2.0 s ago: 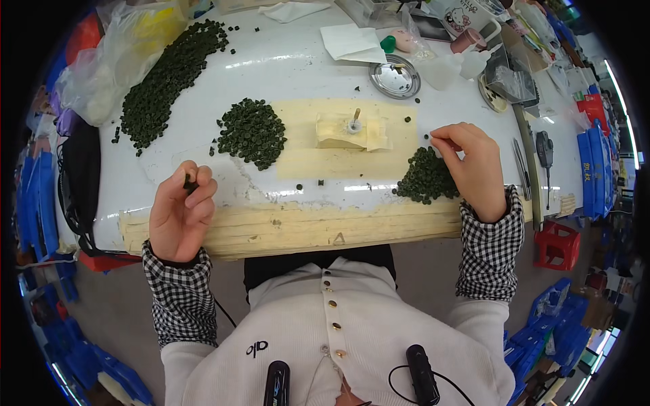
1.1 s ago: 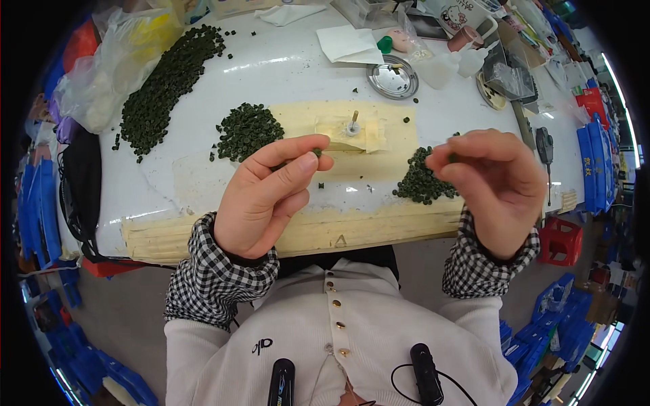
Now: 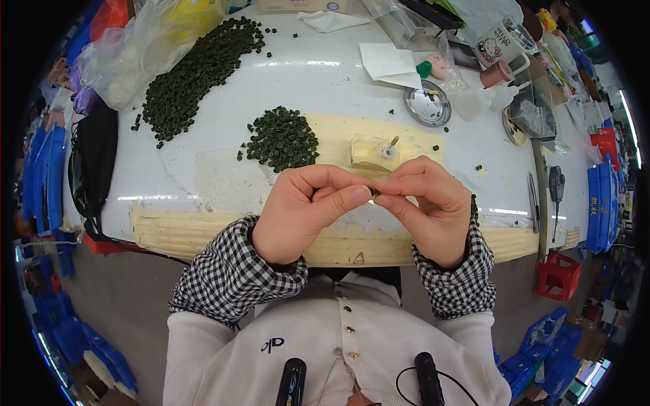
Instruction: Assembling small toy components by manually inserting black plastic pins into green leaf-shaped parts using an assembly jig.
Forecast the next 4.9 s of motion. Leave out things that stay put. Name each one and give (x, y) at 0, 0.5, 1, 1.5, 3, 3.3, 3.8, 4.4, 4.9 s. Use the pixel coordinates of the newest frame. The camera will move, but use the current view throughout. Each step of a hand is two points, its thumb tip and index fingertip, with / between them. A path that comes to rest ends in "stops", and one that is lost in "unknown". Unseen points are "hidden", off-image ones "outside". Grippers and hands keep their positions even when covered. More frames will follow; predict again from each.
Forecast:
small dark green plastic part: (371, 191) (372, 191) (358, 171) (354, 171) (352, 174) (353, 174) (358, 181) (358, 181) (353, 174)
small dark green plastic part: (377, 192) (376, 191) (361, 171) (358, 170) (356, 174) (356, 174) (361, 181) (362, 181) (357, 174)
thin glue applicator needle: (393, 142) (393, 142) (393, 142) (393, 142) hidden (422, 139) (379, 175) (400, 143) (392, 143)
left hand: (360, 195)/(369, 192) (364, 197)/(369, 188) (347, 187)/(353, 161) (339, 184)/(339, 168) (338, 185)/(339, 168) (340, 186)/(341, 168) (344, 192)/(345, 175) (341, 192)/(345, 174) (339, 187)/(340, 169)
right hand: (381, 200)/(378, 183) (378, 204)/(375, 180) (375, 203)/(361, 167) (377, 204)/(362, 168) (404, 145)/(407, 130) (440, 137)/(444, 126) (388, 166)/(387, 155) (416, 133)/(421, 131) (386, 195)/(376, 167)

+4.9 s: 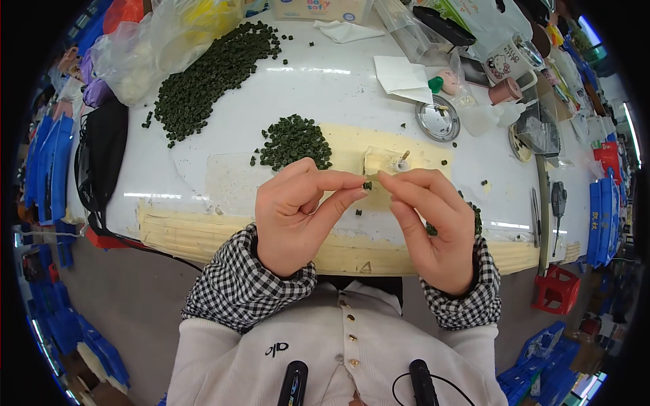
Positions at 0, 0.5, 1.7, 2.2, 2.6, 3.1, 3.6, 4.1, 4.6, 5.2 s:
small dark green plastic part: (366, 186) (365, 186) (366, 184) (366, 185) (366, 188) (369, 190) (369, 187) (368, 190) (362, 221) (364, 225)
small dark green plastic part: (370, 186) (368, 186) (369, 184) (369, 185) (370, 188) (372, 189) (372, 187) (371, 190) (363, 221) (364, 225)
left hand: (351, 197)/(354, 180) (352, 196)/(358, 178) (352, 194)/(358, 176) (350, 194)/(358, 176) (354, 197)/(360, 181) (357, 199)/(359, 181) (354, 199)/(359, 181) (356, 198)/(361, 181) (346, 226)/(360, 215) (305, 3)/outside
right hand: (396, 207)/(389, 179) (382, 214)/(370, 184) (387, 213)/(374, 182) (387, 214)/(372, 184) (384, 218)/(371, 188) (385, 218)/(373, 187) (386, 217)/(374, 186) (386, 218)/(374, 187) (404, 202)/(403, 172) (399, 206)/(395, 180)

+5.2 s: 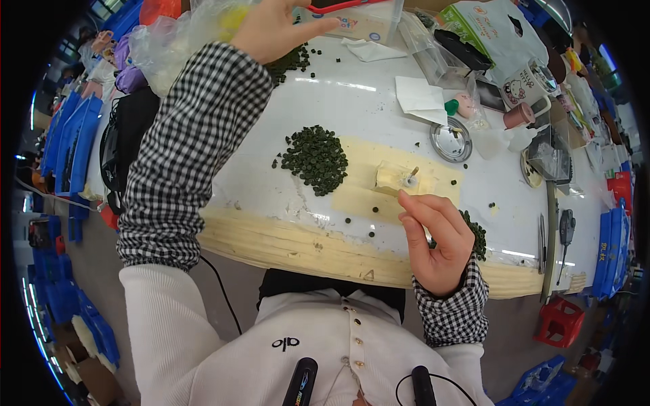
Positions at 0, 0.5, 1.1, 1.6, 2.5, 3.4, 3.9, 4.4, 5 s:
left hand: (337, 22)/(306, 10) outside outside outside (274, 8)/(286, 15) (392, 219)/(401, 228) (390, 225)/(383, 238) (386, 231)/(385, 237) (384, 229)/(391, 227)
right hand: (407, 218)/(405, 193) (401, 222)/(402, 199) (398, 228)/(398, 201) (402, 227)/(399, 204) (398, 229)/(399, 205) (395, 246)/(404, 227) (391, 240)/(400, 227) (395, 240)/(397, 225) (404, 235)/(397, 221)

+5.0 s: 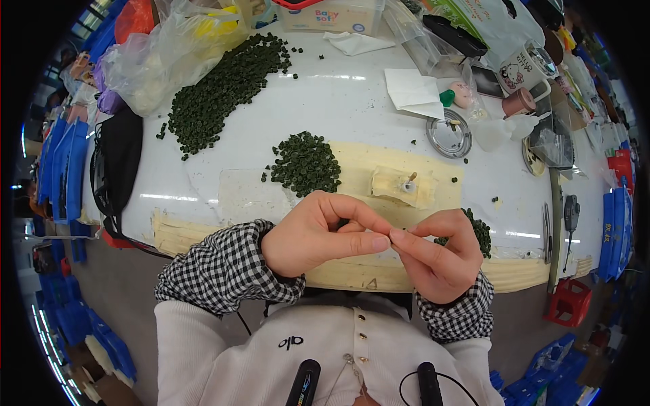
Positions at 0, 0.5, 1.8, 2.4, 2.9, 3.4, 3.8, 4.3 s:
small dark green plastic part: hidden (386, 218) (384, 229) (363, 198) (367, 202) (373, 209) (383, 228) (387, 232)
small dark green plastic part: (495, 199) (495, 199) (495, 199) (495, 199) (495, 199) (455, 213) (401, 231) (392, 234)
left hand: (382, 242)/(389, 237) (377, 224)/(385, 217) (373, 238)/(382, 226) (354, 197)/(366, 196) (361, 207)/(367, 199) (367, 219)/(373, 203) (367, 237)/(373, 221) (371, 240)/(380, 225)
right hand: (403, 243)/(395, 234) (403, 228)/(410, 217) (396, 236)/(404, 230) (513, 209)/(515, 204) (500, 201)/(502, 197) (451, 242)/(450, 226) (405, 235)/(398, 221) (389, 246)/(394, 230)

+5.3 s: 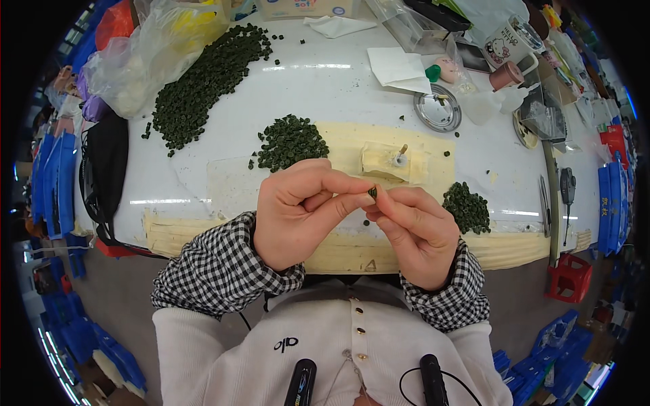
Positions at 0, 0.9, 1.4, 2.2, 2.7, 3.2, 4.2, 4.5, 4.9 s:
thin glue applicator needle: (402, 151) (402, 151) (402, 151) (402, 182) (393, 184) (411, 175) (402, 150) stops
small dark green plastic part: (371, 192) (371, 186) (367, 183) (374, 188) (374, 190) (375, 190) (370, 183) (369, 199) (354, 218)
small dark green plastic part: (374, 192) (375, 186) (371, 183) (377, 188) (378, 190) (378, 190) (373, 183) (371, 199) (355, 218)
left hand: (358, 203)/(366, 186) (354, 198)/(361, 177) (352, 195)/(358, 178) (361, 200)/(367, 183) (361, 201)/(366, 186) (360, 201)/(366, 184) (355, 194)/(361, 177) (356, 206)/(362, 193) (346, 216)/(347, 207)
right hand: (378, 222)/(373, 191) (383, 216)/(376, 189) (426, 173)/(431, 144) (423, 173)/(421, 163) (408, 179)/(409, 167) (434, 159)/(434, 154) (386, 215)/(380, 182) (430, 198)/(432, 172) (461, 187)/(464, 181)

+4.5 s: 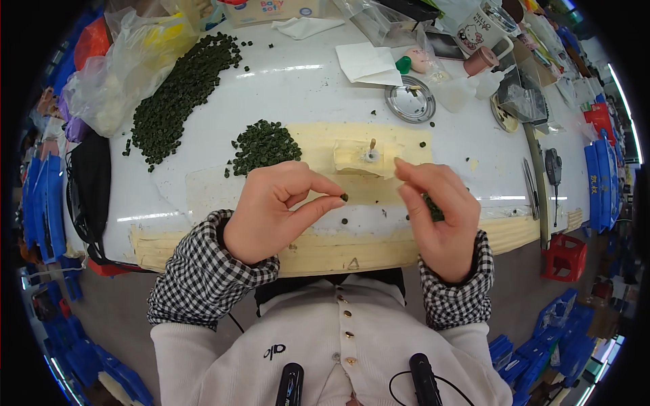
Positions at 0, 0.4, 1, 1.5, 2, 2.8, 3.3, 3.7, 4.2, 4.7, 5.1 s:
small dark green plastic part: (343, 197) (332, 217) stops
small dark green plastic part: (345, 197) (333, 217) stops
small dark green plastic part: hidden hidden hidden hidden hidden (332, 181) (345, 203) (341, 192) (339, 187) stops
small dark green plastic part: hidden hidden hidden (401, 194) (379, 194) (385, 190) (354, 197) (345, 192) (343, 187) stops
left hand: (331, 205)/(336, 191) (324, 216)/(324, 207) (311, 165)/(332, 167) (317, 173)/(342, 173) (322, 191)/(333, 181) (319, 185)/(326, 174) (336, 208)/(337, 197) (329, 197)/(331, 187) (321, 187)/(330, 180) (324, 199)/(330, 176) (322, 199)/(325, 178)
right hand: (406, 191)/(405, 164) (440, 177)/(443, 171) (431, 170)/(435, 163) (406, 196)/(399, 186) (390, 192)/(372, 187) (386, 201)/(379, 180) (358, 209)/(352, 187) (351, 207)/(344, 180) (345, 210)/(336, 177) (351, 210)/(342, 182) (350, 212)/(341, 184)

